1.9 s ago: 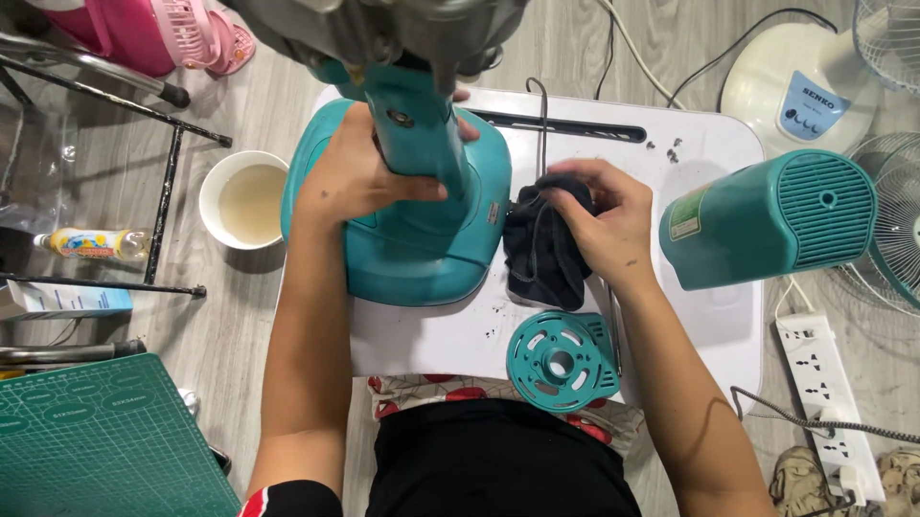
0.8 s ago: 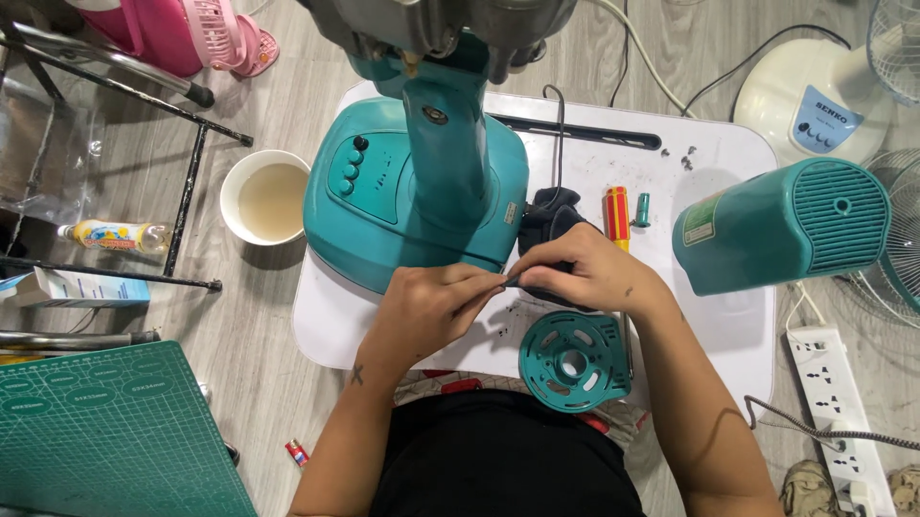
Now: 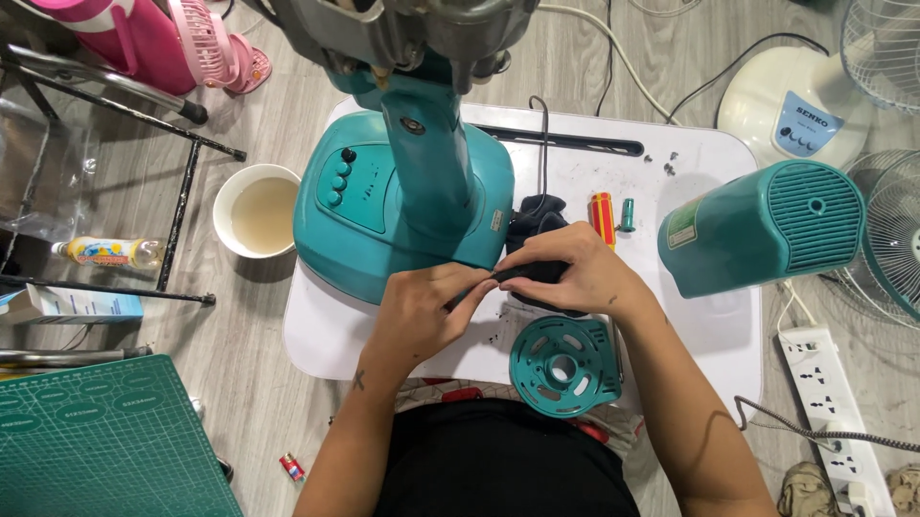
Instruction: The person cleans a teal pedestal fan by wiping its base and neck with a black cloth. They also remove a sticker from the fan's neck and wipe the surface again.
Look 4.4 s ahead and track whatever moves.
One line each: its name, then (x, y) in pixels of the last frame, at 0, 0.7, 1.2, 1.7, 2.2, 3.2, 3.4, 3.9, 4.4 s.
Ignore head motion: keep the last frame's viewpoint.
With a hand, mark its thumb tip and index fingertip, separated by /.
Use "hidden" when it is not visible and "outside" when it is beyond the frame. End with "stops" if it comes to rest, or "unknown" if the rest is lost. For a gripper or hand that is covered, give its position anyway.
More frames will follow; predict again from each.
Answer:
black cloth: (535, 250) (539, 252) (539, 255) (533, 277) (537, 234) (528, 274) (528, 275) (540, 233) (516, 279)
left hand: (488, 281)/(493, 278) (453, 259)/(448, 274) (465, 176)/(372, 83) (469, 198)/(433, 123) (481, 192)/(443, 114) (484, 192)/(441, 107) (481, 194)/(441, 110) (479, 191)/(439, 112) (476, 195)/(439, 118)
right hand: (507, 280)/(501, 274) (511, 262)/(506, 255) (499, 238)/(495, 228) (492, 215)/(492, 214) (480, 232)/(487, 235) (493, 212)/(495, 202) (492, 213)/(494, 205) (468, 243)/(473, 240) (490, 211)/(498, 217)

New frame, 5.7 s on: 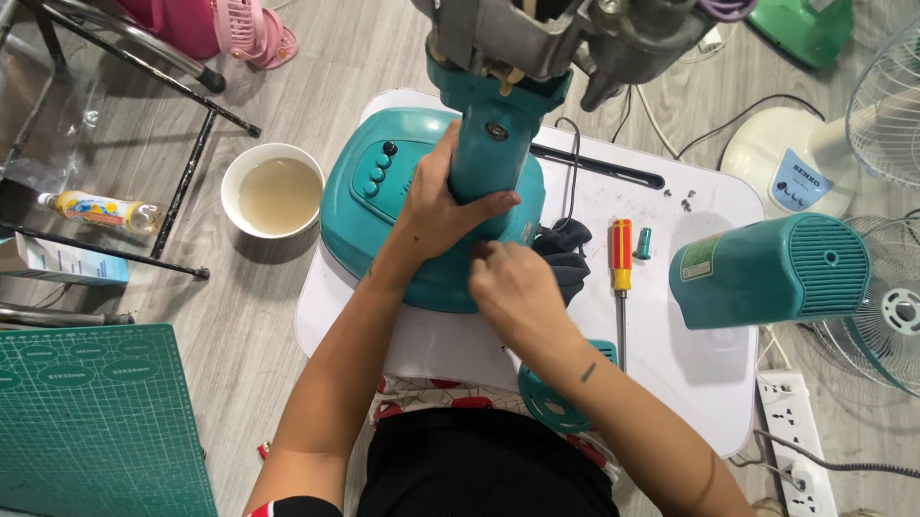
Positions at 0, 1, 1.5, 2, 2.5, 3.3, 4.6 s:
teal pedestal fan: (473, 162) (475, 169) (475, 169) (475, 169) (475, 169) (471, 150) (469, 144)
black cloth: (561, 258) (547, 276) (558, 268) (553, 266) (546, 291) (554, 299) (527, 303)
left hand: (523, 204)/(499, 133) (432, 197)/(432, 166) (409, 233)/(422, 227) (387, 228)/(406, 227) (473, 246)/(434, 172) (510, 190)/(465, 87) (447, 147)/(478, 106)
right hand: (484, 255)/(478, 250) (535, 277)/(526, 245) (461, 249)/(443, 237) (461, 300)/(449, 292) (571, 275)/(559, 257) (572, 265)/(570, 248) (500, 236)/(492, 224)

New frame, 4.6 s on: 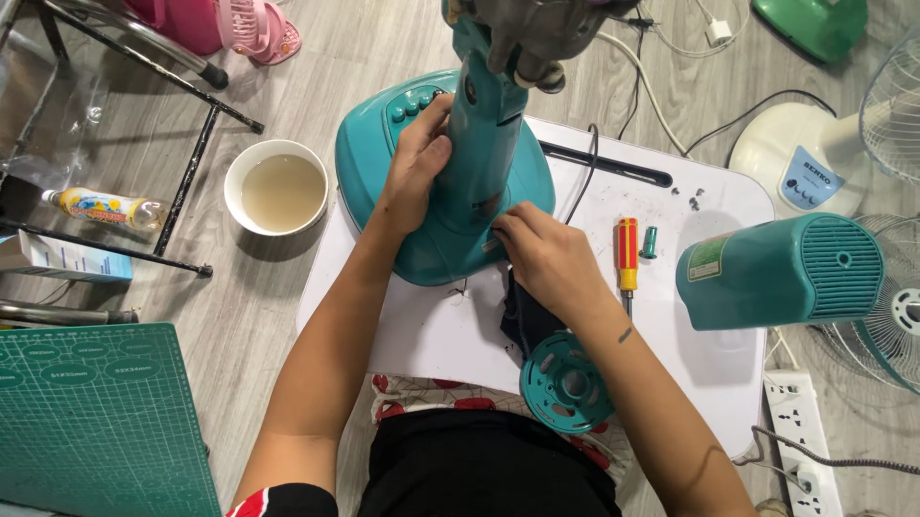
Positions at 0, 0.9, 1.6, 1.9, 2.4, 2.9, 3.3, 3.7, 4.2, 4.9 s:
black cloth: (532, 302) (529, 305) (526, 310) (536, 301) (540, 295) (558, 282) (531, 304) (525, 303) (548, 283) (533, 300)
right hand: (505, 234)/(496, 222) (497, 228)/(492, 225) (501, 236)/(496, 231) (518, 219)/(512, 207) (517, 205)/(508, 190) (481, 271)/(471, 242) (503, 261)/(478, 234) (524, 257)/(506, 217) (447, 255)/(442, 218) (492, 255)/(485, 231)

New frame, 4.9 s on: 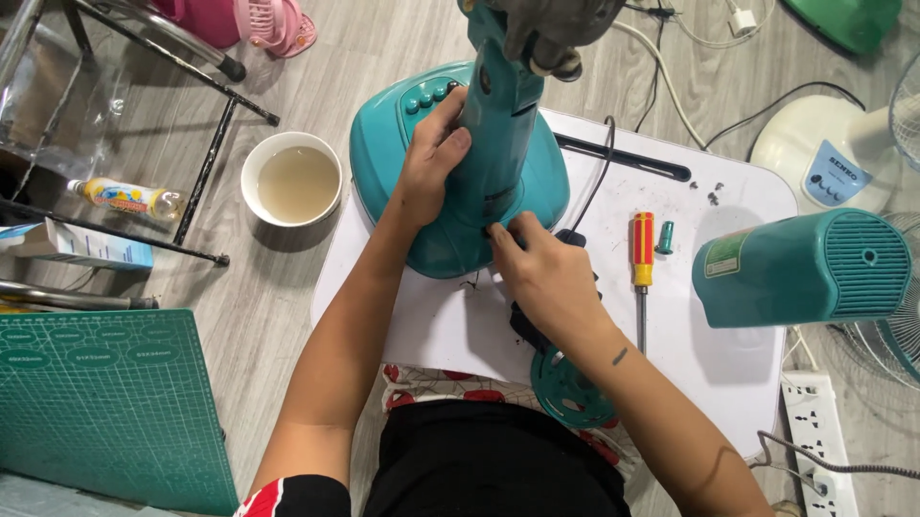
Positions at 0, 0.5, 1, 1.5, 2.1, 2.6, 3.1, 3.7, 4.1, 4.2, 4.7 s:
black cloth: (543, 292) (550, 286) (569, 283) (549, 299) (546, 296) (537, 305) (544, 289) (547, 290) (550, 289) (551, 287) (541, 295)
left hand: (470, 136)/(496, 91) (539, 154)/(479, 77) (509, 173)/(510, 91) (513, 185)/(513, 92) stops
right hand: (502, 245)/(497, 221) (546, 230)/(541, 208) (590, 221)/(593, 199) (525, 214)/(520, 197) (534, 206)/(514, 195) (502, 235)/(495, 225) (537, 207)/(510, 194) (522, 193)/(511, 181) (533, 186)/(517, 176) (532, 180)/(516, 174) (521, 207)/(506, 193)

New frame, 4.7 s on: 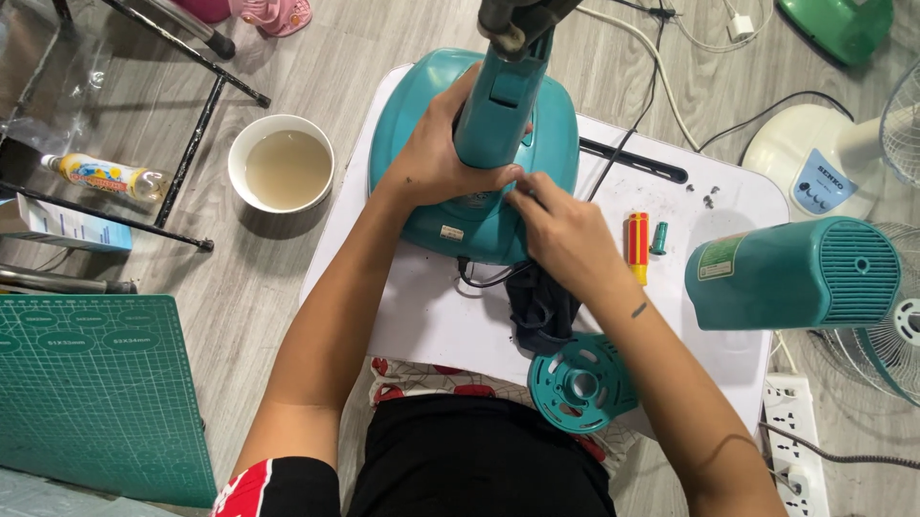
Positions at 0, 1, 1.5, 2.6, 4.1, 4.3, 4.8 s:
black cloth: (542, 294) (535, 295) (548, 292) (522, 258) (575, 249) (569, 263) (570, 269)
right hand: (525, 204)/(510, 189) (515, 217)/(508, 207) (461, 247)/(463, 235) (509, 297)/(487, 271) (518, 269)/(520, 213) (506, 326)/(498, 270) (496, 315)/(497, 281)

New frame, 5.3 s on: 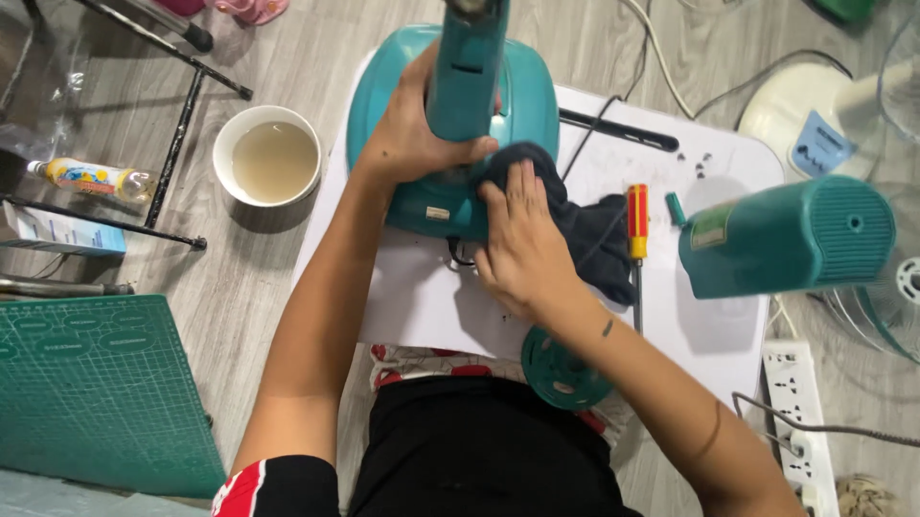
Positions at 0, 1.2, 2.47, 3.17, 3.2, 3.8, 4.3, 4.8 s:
teal pedestal fan: (460, 98) (455, 101) (439, 113) (438, 105) (439, 107) (432, 120) (425, 95) (425, 101)
black cloth: (568, 223) (546, 185) (554, 172) (572, 168) (574, 165) (560, 196) (558, 180) (544, 212)
left hand: (497, 154)/(489, 61) (491, 154)/(491, 69) (468, 169)/(431, 80) (463, 146)/(456, 69) (463, 146)/(456, 75) (470, 155)/(432, 90) (473, 151)/(428, 91) (470, 153)/(426, 96)
right hand: (478, 249)/(487, 192) (506, 284)/(509, 208) (503, 245)/(500, 188) (485, 172)/(535, 120) (488, 159)/(538, 114) (446, 288)/(486, 213) (440, 197)/(467, 135) (467, 265)/(466, 242)

